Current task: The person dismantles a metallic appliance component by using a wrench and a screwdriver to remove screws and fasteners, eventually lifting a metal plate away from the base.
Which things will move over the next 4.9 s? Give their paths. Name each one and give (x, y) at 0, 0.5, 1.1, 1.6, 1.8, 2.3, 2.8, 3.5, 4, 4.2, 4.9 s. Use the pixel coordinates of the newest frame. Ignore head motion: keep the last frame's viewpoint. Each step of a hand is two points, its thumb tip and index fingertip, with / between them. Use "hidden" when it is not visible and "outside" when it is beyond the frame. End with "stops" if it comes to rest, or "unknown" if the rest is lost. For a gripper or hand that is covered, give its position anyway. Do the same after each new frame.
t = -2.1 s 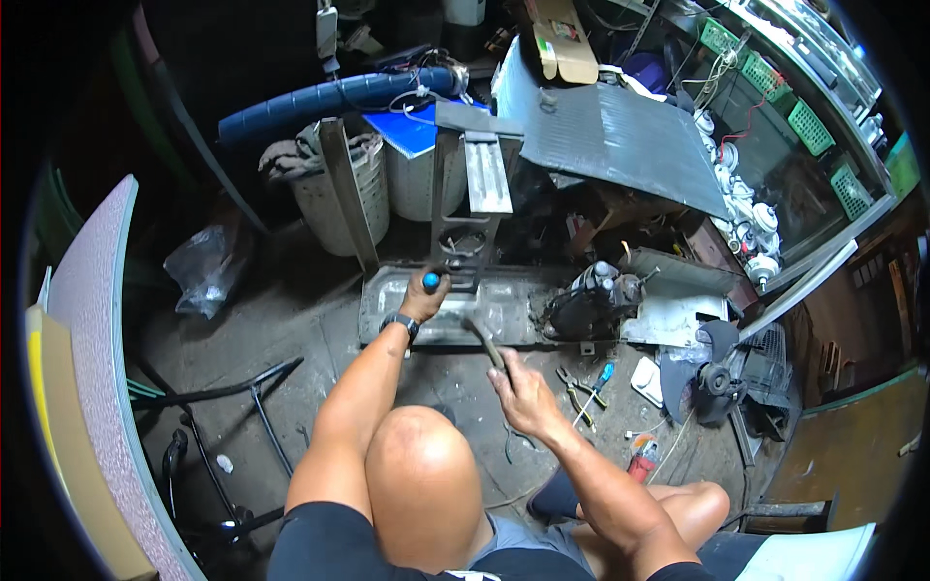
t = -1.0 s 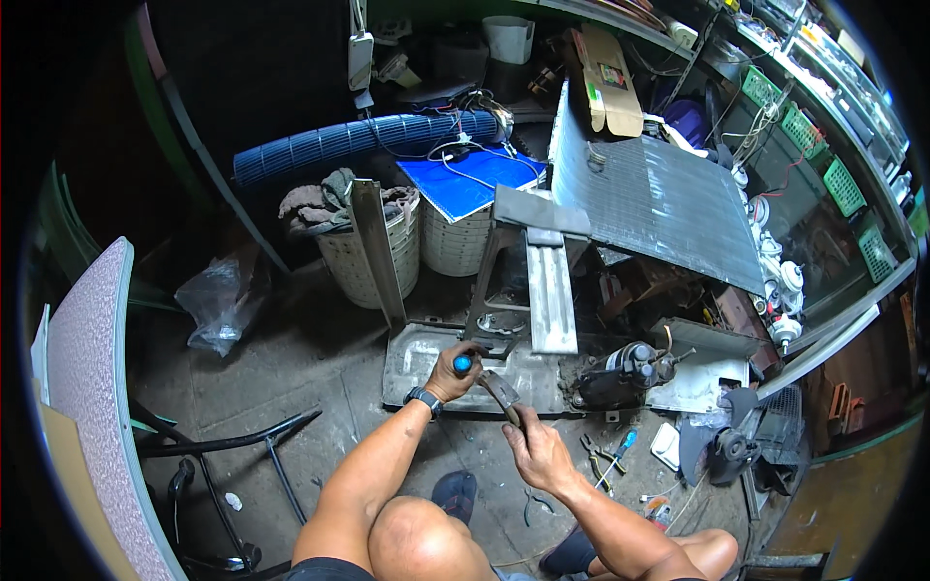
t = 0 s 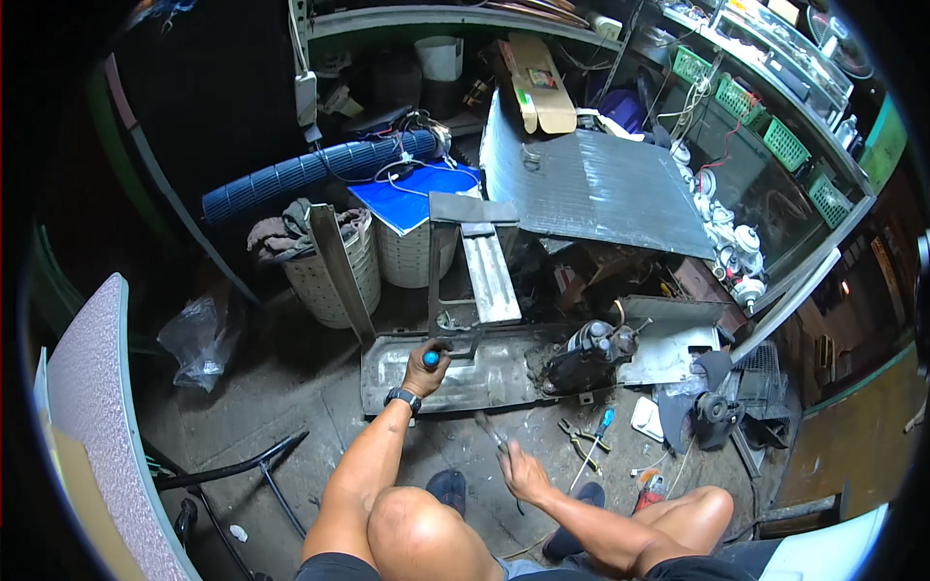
claw hammer: (497, 440) (497, 508) stops
blue and black screwdriver: (432, 359) (439, 360) (435, 343) (435, 348) (420, 340) (416, 347) (421, 355) (426, 358) (408, 380) (409, 358) (407, 348)
left hand: (453, 356)/(452, 350) (448, 361)/(445, 352) (431, 343)/(443, 345) (452, 367)/(442, 345) (433, 369)/(432, 349) (442, 366)/(432, 351) (431, 375)/(427, 361) (434, 375)/(426, 356) (457, 365)/(465, 339) (417, 373)/(417, 360) (413, 350)/(406, 348)
right hand: (504, 460)/(514, 449) (449, 393)/(453, 367) (427, 330)/(425, 327) (430, 338)/(430, 335) (416, 331)/(417, 330) (405, 343)/(410, 339) (415, 344)/(419, 343) (423, 359)/(423, 345) (454, 341)/(466, 341) (447, 410)/(458, 399) outside

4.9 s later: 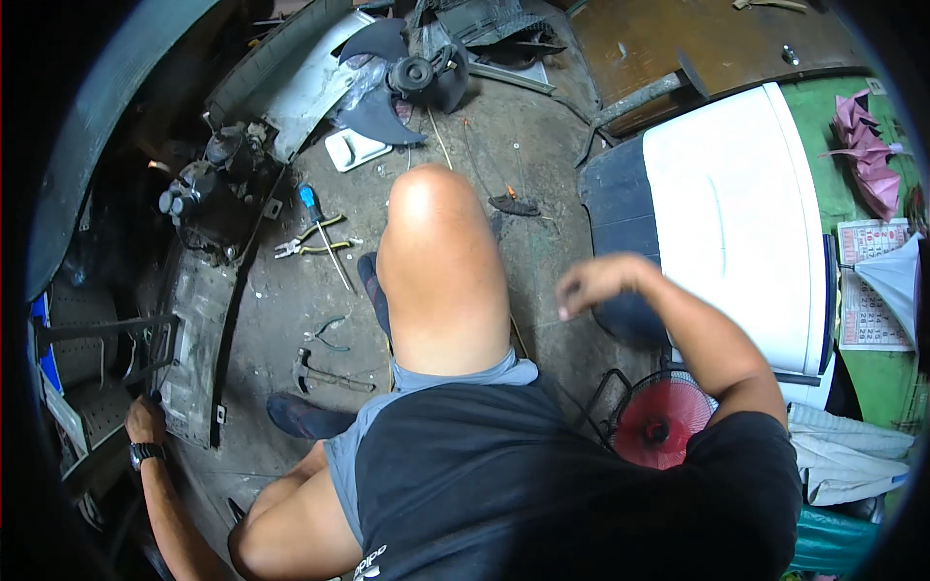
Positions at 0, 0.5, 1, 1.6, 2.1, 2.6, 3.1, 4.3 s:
blue and black screwdriver: (147, 407) (145, 388) (141, 386) (147, 386) hidden hidden hidden hidden
left hand: (148, 403)/(147, 407) (148, 384)/(144, 387) (148, 380)/(143, 382) (157, 381)/(157, 382) (155, 383)/(159, 384) (154, 381)/(158, 382) (147, 373)/(149, 373) (154, 348)/(151, 343)
right hand: (557, 320)/(563, 319) (535, 368)/(526, 355) (536, 375)/(524, 371) (538, 392)/(526, 382) (531, 367)/(528, 361) (475, 316)/(477, 312) (470, 330)/(473, 326) (526, 378)/(526, 377)

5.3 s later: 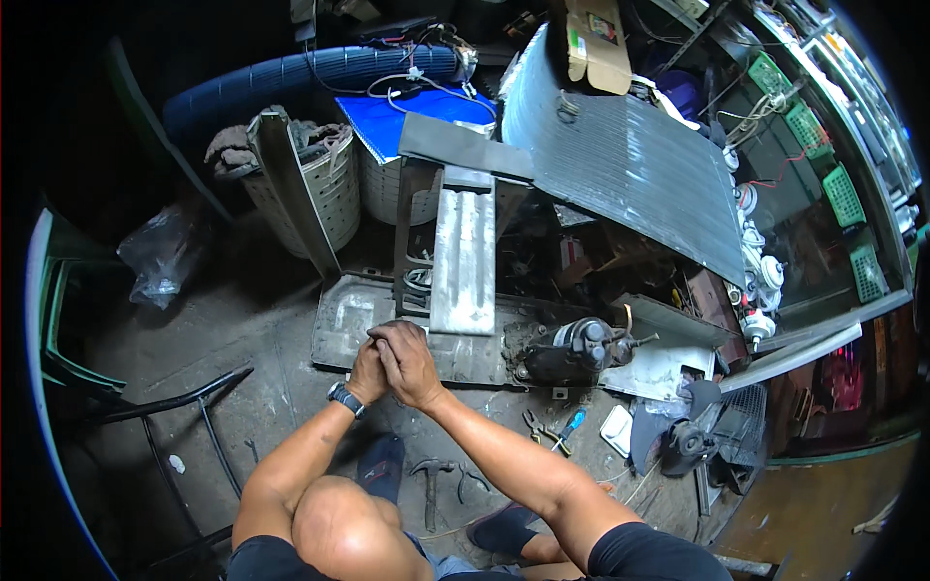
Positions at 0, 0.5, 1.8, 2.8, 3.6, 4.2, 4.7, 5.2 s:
blue and black screwdriver: (382, 343) (384, 332) (405, 315) (396, 326) (397, 316) (406, 314) (411, 322) (401, 317)
cardboard box with yellow tape: hidden hidden (67, 416) (67, 416) (111, 471) hidden hidden hidden
left hand: (402, 357)/(401, 342) (396, 337)/(393, 320) (398, 334)/(404, 321) (396, 340)/(400, 321) (114, 529)/(84, 360) unknown
right hand: (379, 345)/(376, 333) (380, 326)/(381, 316) (393, 316)/(406, 309) (388, 335)/(392, 329) (408, 330)/(405, 322) (414, 321)/(416, 314) (418, 333)/(418, 325) (410, 322)/(409, 316)

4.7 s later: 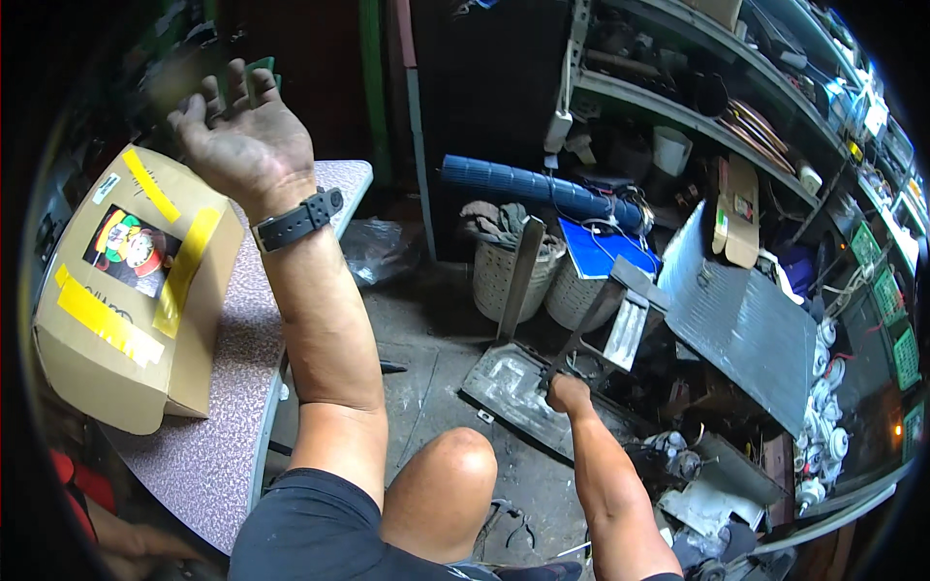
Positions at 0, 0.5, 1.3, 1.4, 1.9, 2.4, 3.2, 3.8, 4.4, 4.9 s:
blue and black screwdriver: (552, 386) (548, 380) (543, 396) (538, 394) (545, 385) (544, 391) (540, 389) (528, 382) (539, 385) (523, 391)
left hand: (183, 109)/(199, 90) (510, 363)/(516, 357) (538, 401)/(544, 393) (545, 406)/(549, 399) (551, 400)/(553, 389) (545, 408)/(550, 395) (537, 404)/(536, 390) (529, 398)/(531, 384) (539, 404)/(537, 391) (527, 401)/(531, 389)
right hand: (555, 395)/(556, 391) (554, 384)/(553, 381) (539, 396)/(542, 399) (536, 398)/(538, 399) (540, 390)/(546, 391) (544, 398)/(546, 386) (536, 399)/(538, 391) (529, 397)/(533, 390) (536, 396)/(540, 380) (528, 394)/(532, 378)

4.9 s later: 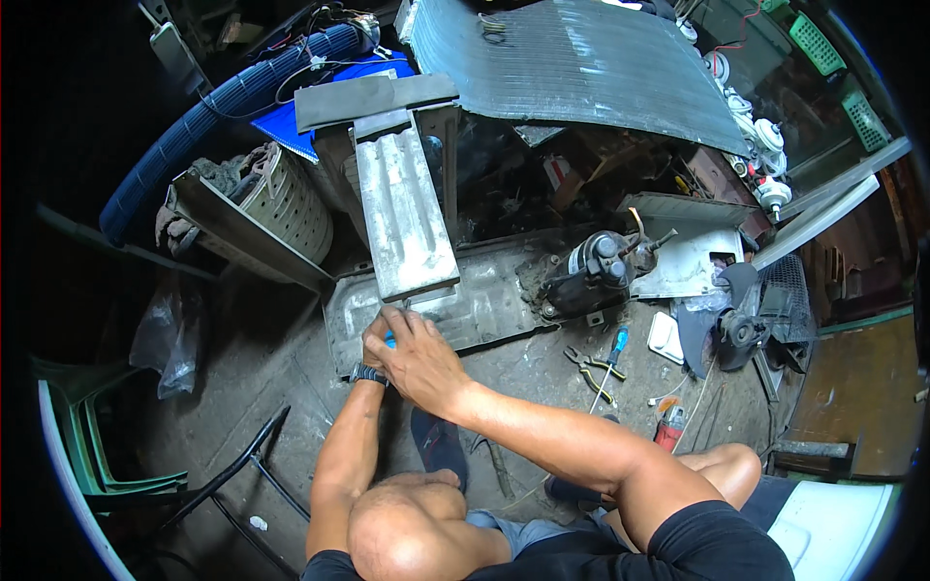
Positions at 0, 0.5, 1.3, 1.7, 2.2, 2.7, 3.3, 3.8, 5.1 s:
blue and black screwdriver: (391, 340) (414, 343) (470, 327) (467, 321) (464, 323) (478, 297) (454, 293) (470, 279) (453, 284)
left hand: (411, 331)/(403, 314) (409, 313)/(405, 302) (448, 309)/(446, 302) (457, 306)/(454, 301) (456, 307)/(451, 299) (450, 306)/(454, 304) (477, 309)/(474, 287) (473, 299)/(475, 282) (466, 298)/(465, 283)
right hand: (389, 361)/(375, 340) (420, 378)/(405, 364) (480, 362)/(468, 348) (480, 357)/(467, 345) (475, 359)/(464, 346) (476, 311)/(494, 289) (455, 294)/(451, 281) (468, 270)/(461, 263) (459, 296)/(472, 283)

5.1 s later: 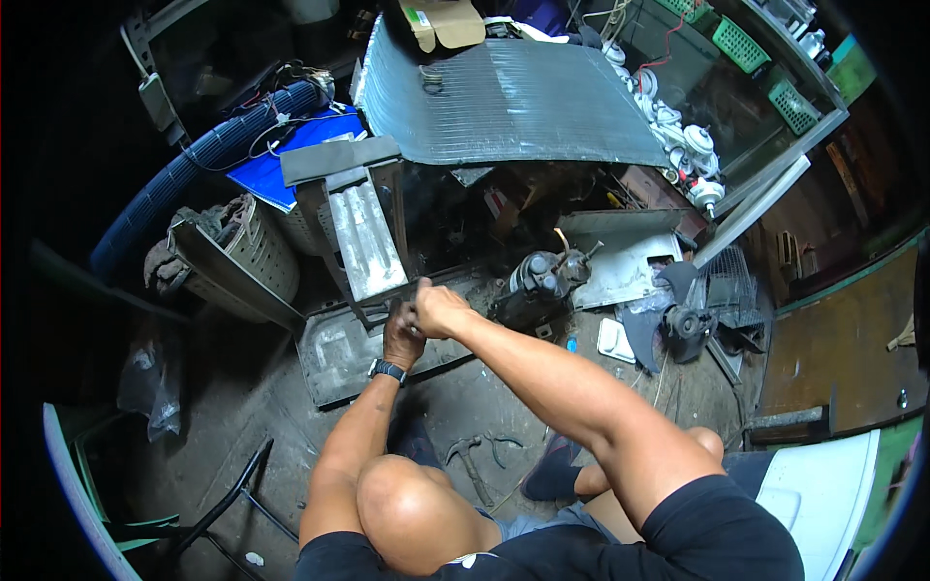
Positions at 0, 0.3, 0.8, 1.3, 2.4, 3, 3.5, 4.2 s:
blue and black screwdriver: (413, 309) (423, 315) (421, 315) (413, 316) (424, 312) (426, 326) (410, 314) (419, 322)
right hand: (418, 319)/(429, 307) (433, 319)/(433, 311) (425, 322)/(425, 312) (426, 322)/(434, 316) (426, 321)/(432, 315) (424, 333)/(435, 335) (415, 333)/(428, 332) (421, 331)/(431, 325)

